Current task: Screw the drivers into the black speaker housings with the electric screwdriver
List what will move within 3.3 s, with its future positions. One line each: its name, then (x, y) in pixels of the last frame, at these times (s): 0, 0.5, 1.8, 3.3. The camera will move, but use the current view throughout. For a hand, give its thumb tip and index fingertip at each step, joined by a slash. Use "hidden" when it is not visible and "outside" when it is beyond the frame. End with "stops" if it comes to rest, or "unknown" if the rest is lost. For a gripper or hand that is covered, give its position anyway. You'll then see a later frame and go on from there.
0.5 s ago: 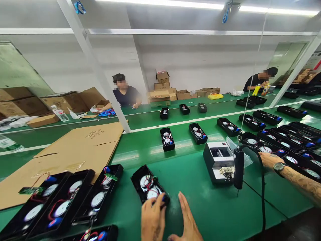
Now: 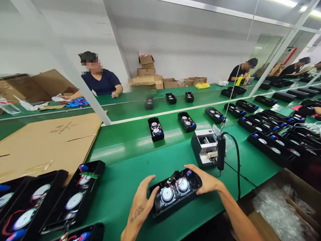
black speaker housing: (175, 191) (176, 191) (179, 189) (179, 180)
left hand: (156, 186)/(154, 178) (156, 187)/(158, 187) (166, 205)/(170, 198) (172, 193)/(166, 190)
right hand: (197, 195)/(184, 167) (190, 198)/(202, 185) (181, 200)/(177, 205) (173, 192)/(166, 185)

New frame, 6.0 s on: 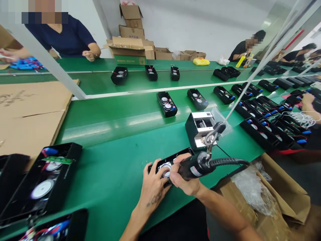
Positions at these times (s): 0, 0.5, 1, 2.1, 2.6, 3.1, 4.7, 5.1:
black electric screwdriver: (193, 167) (209, 159) (223, 152) (219, 157) (221, 159) (222, 162) (221, 138) (221, 138)
black speaker housing: (171, 168) (171, 166) (171, 169) (171, 169) (170, 169) (173, 169) (144, 107) (144, 107)
black speaker housing: (46, 181) (46, 181) (46, 181) (46, 181) (46, 181) (46, 181) (89, 170) (156, 175)
left hand: (169, 179)/(172, 178) (166, 178)/(174, 172) (162, 181)/(165, 181) (173, 179)/(175, 177) (174, 180)/(174, 178) (167, 173)/(165, 163) (107, 173)/(104, 165) (153, 182)/(155, 170)

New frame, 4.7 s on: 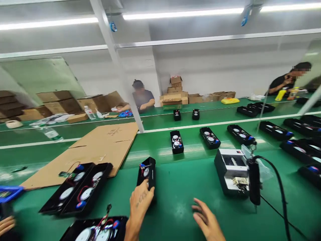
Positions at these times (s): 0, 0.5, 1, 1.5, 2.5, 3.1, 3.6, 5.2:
black electric screwdriver: (254, 181) (254, 181) (254, 181) (254, 181) (254, 181) (254, 181) (258, 180) (227, 199)
black speaker housing: (146, 178) (187, 195) (205, 200) (201, 194) (201, 196) (205, 195) (204, 198) (201, 194)
left hand: (149, 189)/(148, 182) (182, 214)/(184, 200) unknown
right hand: (196, 213)/(193, 201) (190, 199)/(184, 187) (196, 187)/(193, 185) (201, 212)/(195, 215) (200, 221)/(196, 213) (196, 214)/(191, 207) (248, 181)/(256, 180) (209, 199)/(215, 185)

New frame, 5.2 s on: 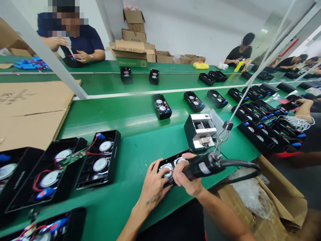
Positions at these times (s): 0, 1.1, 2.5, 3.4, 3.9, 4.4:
black electric screwdriver: (200, 167) (216, 136) hidden (218, 160) (213, 166) (208, 171)
black speaker housing: (172, 168) (191, 169) (184, 168) (193, 163) (190, 162) (182, 166)
left hand: (171, 183)/(171, 181) (167, 179)/(168, 180) (165, 181)/(166, 182) (175, 178)/(176, 177) (176, 179)/(176, 178) (172, 177)/(173, 171)
right hand: (181, 170)/(187, 155) (204, 139)/(208, 135) unknown

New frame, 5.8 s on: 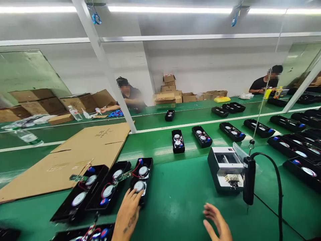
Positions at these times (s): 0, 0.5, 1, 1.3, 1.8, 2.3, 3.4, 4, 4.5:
black speaker housing: (141, 179) (178, 207) (191, 215) (192, 213) (193, 215) (192, 212) (193, 207) (192, 204) (192, 214)
left hand: (137, 204)/(144, 193) (184, 232)/(190, 228) (176, 226)/(176, 221) (174, 233)/(175, 234) (184, 238)/(185, 232) (184, 232)/(189, 229) (188, 228)/(189, 222) (187, 219)/(181, 216) (190, 236)/(186, 232)
right hand: (202, 216)/(199, 206) (193, 204)/(178, 196) (220, 222)/(215, 221) outside (193, 233)/(193, 238) outside/(191, 238) (193, 226)/(188, 221) (188, 218)/(179, 208) (241, 180)/(249, 177)

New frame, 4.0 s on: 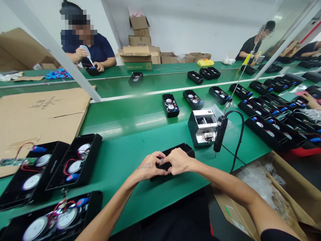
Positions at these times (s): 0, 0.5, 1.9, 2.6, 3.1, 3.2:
black electric screwdriver: (220, 133) (219, 132) (218, 150) (253, 113) (231, 123) (225, 124)
black speaker housing: (172, 161) (171, 169) (174, 163) stops
left hand: (167, 173)/(161, 172) (170, 183)/(167, 181) (169, 173)/(170, 174) stops
right hand: (168, 172)/(159, 166) (214, 137)/(220, 134) (195, 152)/(202, 142) (245, 102)/(247, 105) (215, 119)/(219, 122) (211, 122)/(216, 123)

